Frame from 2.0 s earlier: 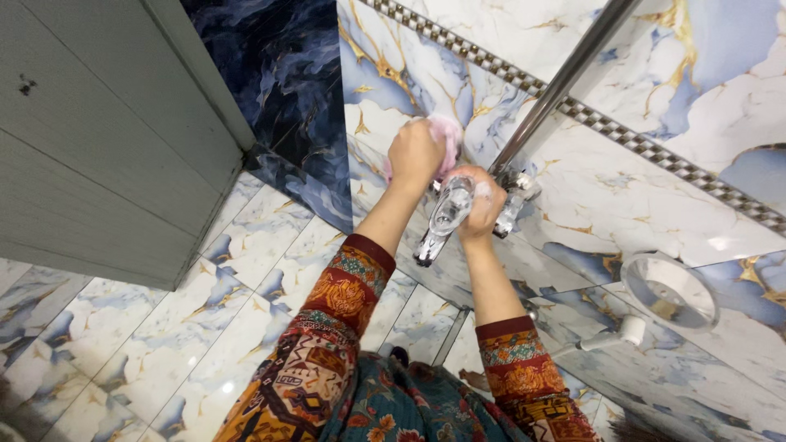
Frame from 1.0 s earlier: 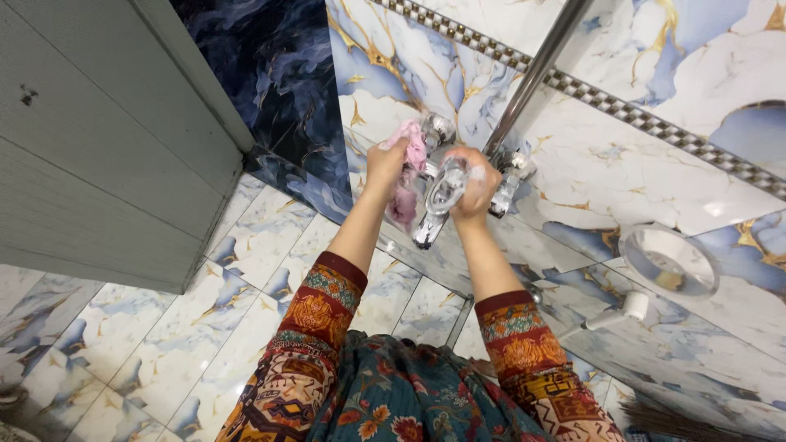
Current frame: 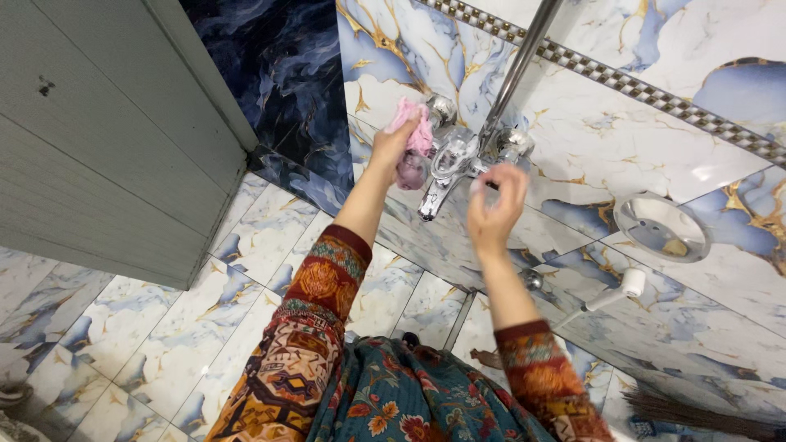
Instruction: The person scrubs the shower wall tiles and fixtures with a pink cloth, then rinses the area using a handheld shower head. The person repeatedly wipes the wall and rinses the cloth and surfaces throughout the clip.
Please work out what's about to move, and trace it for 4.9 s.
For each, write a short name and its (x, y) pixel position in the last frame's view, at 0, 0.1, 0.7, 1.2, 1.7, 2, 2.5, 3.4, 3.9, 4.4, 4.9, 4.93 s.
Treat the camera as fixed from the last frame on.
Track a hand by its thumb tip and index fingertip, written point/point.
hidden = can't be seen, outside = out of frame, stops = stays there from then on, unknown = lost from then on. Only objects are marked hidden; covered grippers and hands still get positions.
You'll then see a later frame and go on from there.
pink cloth with grey scrubber: (413, 133) (415, 132) (413, 142) (413, 148) (408, 145) (414, 141) (408, 142) (410, 149) (406, 141) (404, 157) (410, 144) (409, 146)
left hand: (416, 118)/(414, 119) (424, 123)/(413, 128) (421, 127)/(415, 140) (424, 127)/(400, 143) (419, 127)/(421, 136) (423, 136)/(399, 140) (421, 123)/(425, 130) (420, 132)/(419, 139) (412, 123)/(412, 126) (413, 145)/(409, 148) (414, 140)/(421, 143) (414, 141)/(421, 143)
right hand: (475, 183)/(482, 179) (478, 162)/(482, 154) (481, 161)/(482, 151) (481, 162)/(482, 153) (478, 166)/(481, 155) stops

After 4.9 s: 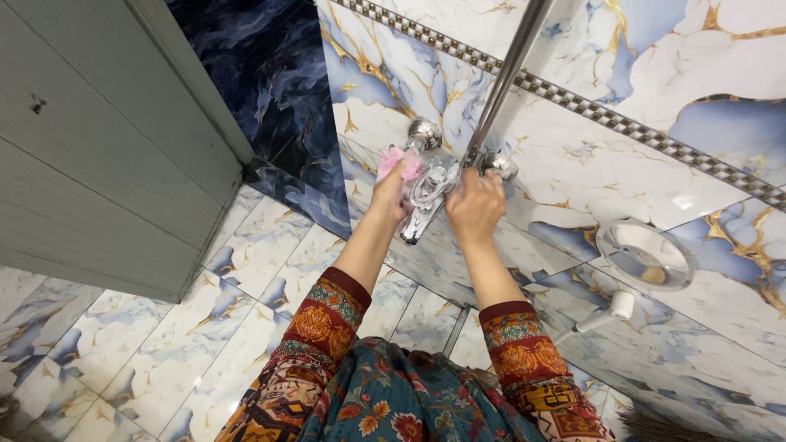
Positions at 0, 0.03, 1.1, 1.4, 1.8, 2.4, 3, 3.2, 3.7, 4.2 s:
pink cloth with grey scrubber: (400, 165) (400, 167) (385, 170) (397, 189) (377, 204) (498, 240) (468, 180) (470, 178) (469, 189) (452, 160)
left hand: (404, 161)/(412, 164) (404, 162)/(411, 164) (384, 156)/(393, 152) (400, 175)/(412, 174) (374, 194)/(378, 191) (447, 234)/(442, 213) (439, 212)/(439, 187) (435, 223)/(439, 194) (440, 220)/(437, 192) (432, 147)/(434, 133)
right hand: (462, 189)/(464, 177) (462, 189)/(464, 177) (460, 193)/(465, 179) (458, 193)/(463, 181) (465, 190)/(472, 178) (486, 240)/(509, 216) (471, 185)/(472, 160) (467, 170)/(470, 162) (467, 180)/(471, 163) (452, 157)/(440, 143)

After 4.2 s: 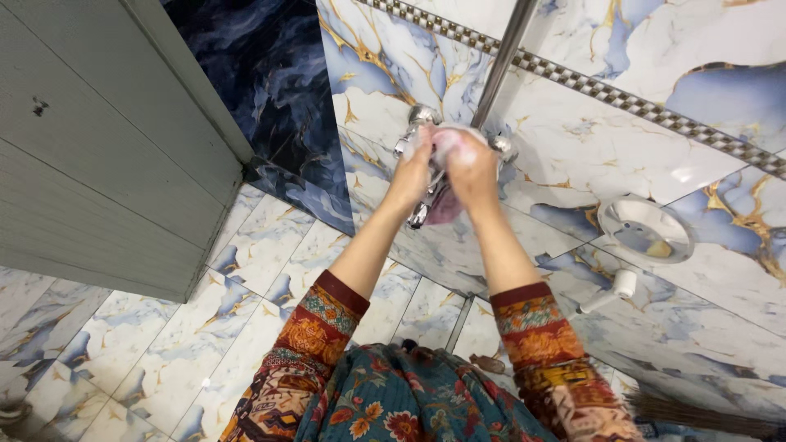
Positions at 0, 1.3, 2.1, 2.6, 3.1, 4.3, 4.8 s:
pink cloth with grey scrubber: (448, 147) (488, 122) (554, 163) (509, 161) (671, 210) (674, 226) (674, 226)
white handheld shower head: (623, 285) (623, 285) (623, 285) (623, 285) hidden (563, 297) (498, 207)
left hand: (428, 136)/(431, 122) (479, 147)/(475, 146) (473, 206)/(475, 198) (478, 203)/(472, 193) (608, 225)/(613, 181) (587, 306)/(586, 286) (526, 206)/(509, 197)
right hand: (448, 144)/(436, 131) (463, 150)/(498, 117) (544, 164)/(574, 153) (515, 188)/(512, 155) (654, 235)/(677, 229) (556, 299)/(563, 284) (482, 236)/(485, 210)

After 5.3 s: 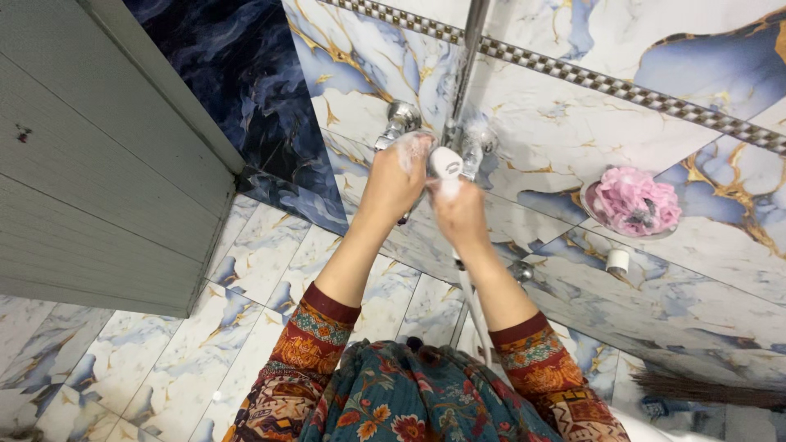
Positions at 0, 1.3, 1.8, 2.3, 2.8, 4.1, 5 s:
white handheld shower head: (446, 166) (477, 122) (468, 121) (526, 71) (531, 110) (497, 207) (472, 204)
left hand: (422, 144)/(431, 141) (410, 125)/(414, 116) (408, 143)/(408, 121) (450, 74)/(447, 66) (467, 120)/(464, 99) (414, 156)/(412, 133) (407, 193)/(405, 179)
right hand: (436, 186)/(429, 184) (455, 137)/(456, 156) (451, 135)/(444, 136) (504, 90)/(489, 89) (510, 123)/(501, 133) (488, 215)/(480, 214) (448, 222)/(443, 224)

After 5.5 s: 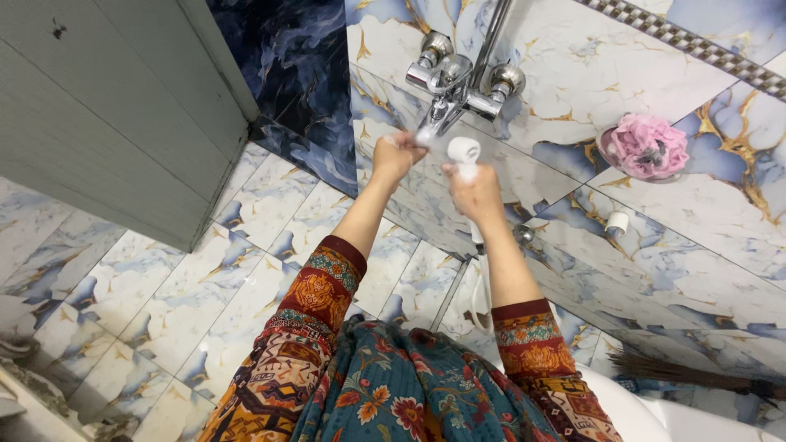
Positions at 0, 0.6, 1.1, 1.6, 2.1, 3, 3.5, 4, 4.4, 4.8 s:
white handheld shower head: (463, 153) (487, 107) (492, 109) (492, 190) (488, 212) (460, 209) (468, 221) (476, 224) (510, 210) (570, 255)
left hand: (425, 151)/(427, 135) (428, 87)/(441, 91) (436, 82)/(445, 86) (472, 166)/(480, 169) (498, 180)/(482, 186) (454, 215)/(449, 219) (455, 227)/(450, 228) (463, 232)/(460, 233) (521, 225)/(504, 218) (570, 278)/(560, 240)
right hand: (449, 159)/(452, 180) (464, 124)/(465, 139) (466, 121)/(467, 143) (470, 201)/(474, 204) (477, 217)/(481, 220) (480, 189)/(475, 182) (489, 180)/(485, 197) (488, 200)/(484, 199) (507, 233)/(513, 217) (548, 260)/(575, 260)

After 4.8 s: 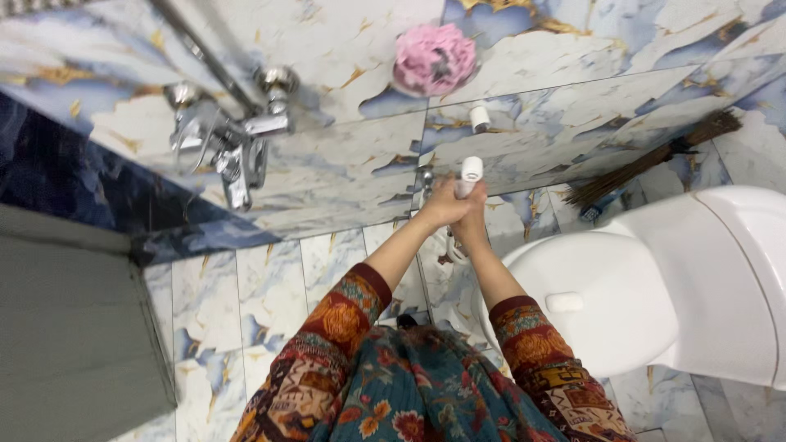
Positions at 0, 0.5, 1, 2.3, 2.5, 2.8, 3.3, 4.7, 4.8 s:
pink cloth with grey scrubber: (434, 59) (434, 59) (434, 59) (313, 179) (267, 215) (181, 271) (170, 278) (116, 32) outside
white handheld shower head: (470, 172) (473, 156) (478, 145) (500, 123) stops
left hand: (476, 199)/(449, 170) (451, 190)/(448, 174) (436, 192)/(435, 185) (303, 175)/(321, 179) (259, 215)/(276, 205) (173, 260)/(181, 243) (176, 257)/(186, 249) (75, 88)/(19, 29) (65, 85)/outside
right hand: (449, 196)/(470, 179) (462, 173)/(476, 167) (465, 153)/(480, 153) (310, 195)/(299, 170) (262, 242)/(251, 207) (189, 307)/(154, 257) (165, 312)/(134, 265) (124, 71)/(78, 13) (113, 18)/outside

